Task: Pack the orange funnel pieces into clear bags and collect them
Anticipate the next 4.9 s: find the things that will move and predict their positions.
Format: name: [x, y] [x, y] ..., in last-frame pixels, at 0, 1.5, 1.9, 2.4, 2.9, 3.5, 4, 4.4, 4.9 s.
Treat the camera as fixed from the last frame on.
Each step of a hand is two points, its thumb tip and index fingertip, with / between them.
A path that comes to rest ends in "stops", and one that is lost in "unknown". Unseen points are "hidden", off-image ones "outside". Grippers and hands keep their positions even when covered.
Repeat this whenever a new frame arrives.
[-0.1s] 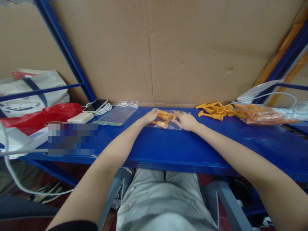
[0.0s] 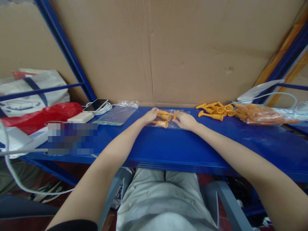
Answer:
clear plastic bag with colorful header: [167, 119] [167, 117] [167, 117] [167, 117] [166, 116] [162, 115] stops
orange funnel piece: [211, 116] [211, 116] [211, 116] [211, 116] [203, 115] [188, 114] [184, 112] [179, 117] [185, 118]
left hand: [158, 109]/[160, 110] [161, 114]/[163, 115] [161, 114]/[164, 114] [161, 114]/[164, 115] [159, 112]/[161, 114] [155, 111]/[157, 112] [154, 109]/[155, 109] [156, 110]/[157, 110] [156, 110]/[157, 110]
right hand: [173, 119]/[173, 113] [174, 119]/[169, 119] [175, 118]/[171, 117] [180, 117]/[174, 116] [198, 111]/[201, 112] [191, 117]/[192, 115] [192, 114]/[192, 115] [187, 118]/[187, 118] [193, 119]/[191, 118]

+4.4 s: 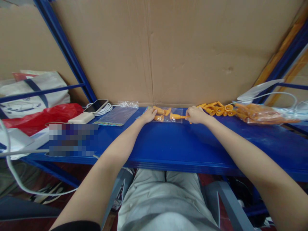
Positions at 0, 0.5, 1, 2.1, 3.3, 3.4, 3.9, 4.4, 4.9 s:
clear plastic bag with colorful header: [163, 115] [164, 115] [167, 117] [169, 118] [167, 115] [165, 114] stops
orange funnel piece: hidden hidden hidden [203, 108] [201, 108] [200, 108] [187, 116] [189, 118] [185, 112]
left hand: [156, 110]/[157, 110] [157, 110]/[158, 110] [160, 110]/[162, 110] [166, 106]/[168, 112] [161, 112]/[163, 109] [159, 112]/[160, 109] stops
right hand: [187, 118]/[187, 118] [194, 119]/[192, 118] [184, 118]/[184, 119] unknown

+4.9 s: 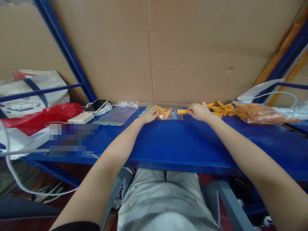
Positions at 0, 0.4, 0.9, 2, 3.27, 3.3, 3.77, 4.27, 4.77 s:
clear plastic bag with colorful header: [164, 114] [166, 114] [170, 114] [172, 116] [167, 118] stops
orange funnel piece: [185, 112] [179, 113] [177, 113] [180, 116] hidden hidden hidden hidden hidden
left hand: [158, 113]/[159, 110] [162, 114]/[163, 111] [165, 116]/[166, 111] [168, 112]/[172, 112] [158, 105]/[160, 106] [158, 106]/[160, 107] [163, 109]/[160, 108] [160, 110]/[160, 107] [155, 112]/[160, 108]
right hand: [189, 111]/[187, 112] [182, 115]/[181, 115] [183, 115]/[180, 116] [182, 114]/[187, 116] [177, 115]/[177, 114] [177, 115]/[176, 114] [172, 116]/[170, 116] [177, 118]/[176, 114] [174, 117]/[175, 118]

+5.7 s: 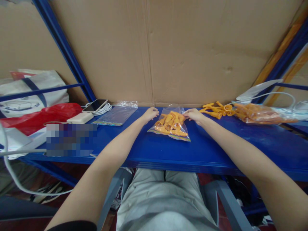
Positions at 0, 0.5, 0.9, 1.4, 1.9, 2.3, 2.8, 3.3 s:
left hand: [158, 112]/[158, 112] [158, 113]/[157, 110] [158, 113]/[157, 112] [161, 116]/[159, 113] [159, 114]/[160, 112] [153, 114]/[158, 117] [154, 115]/[157, 118] [154, 113]/[159, 115]

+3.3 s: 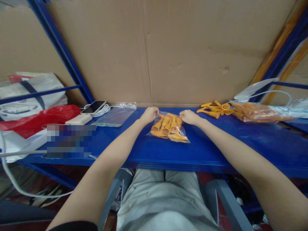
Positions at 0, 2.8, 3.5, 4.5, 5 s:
clear plastic bag with colorful header: [168, 127] [257, 107] [265, 106] [260, 107] [260, 107]
orange funnel piece: [209, 113] [209, 113] [209, 113] [203, 112] [202, 111]
left hand: [153, 113]/[157, 115] [156, 112]/[160, 113] [157, 113]/[161, 114] [156, 115]/[159, 116] [144, 112]/[141, 107]
right hand: [182, 115]/[180, 120] [269, 98]/[287, 88] [246, 99]/[260, 99] [204, 113]/[204, 112] [203, 113]/[203, 112]

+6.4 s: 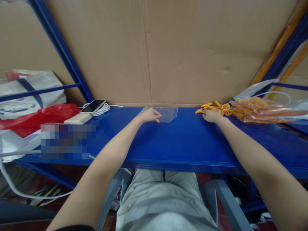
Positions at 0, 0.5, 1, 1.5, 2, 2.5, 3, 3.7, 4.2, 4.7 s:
clear plastic bag with colorful header: [161, 114] [159, 112] [158, 112] [157, 112] [157, 112] [156, 111] [155, 113] [161, 113] [164, 114] [171, 115]
orange funnel piece: [202, 112] [196, 113] [199, 113] [183, 110] [180, 114] [179, 114] [177, 115] [180, 116] [171, 116] [170, 116]
left hand: [160, 117]/[161, 119] [158, 117]/[158, 118] [157, 117]/[156, 119] [156, 118]/[155, 123] [156, 118]/[154, 123] [163, 118]/[168, 112] [164, 119]/[170, 118] [171, 119]/[179, 115] [149, 112]/[142, 110] [156, 115]/[158, 113]
right hand: [203, 114]/[203, 112] [196, 112]/[195, 109] [200, 116]/[203, 115] [186, 112]/[187, 109] [184, 116]/[183, 112] [183, 114]/[183, 112] [179, 115]/[180, 113] [176, 119]/[177, 116] stops

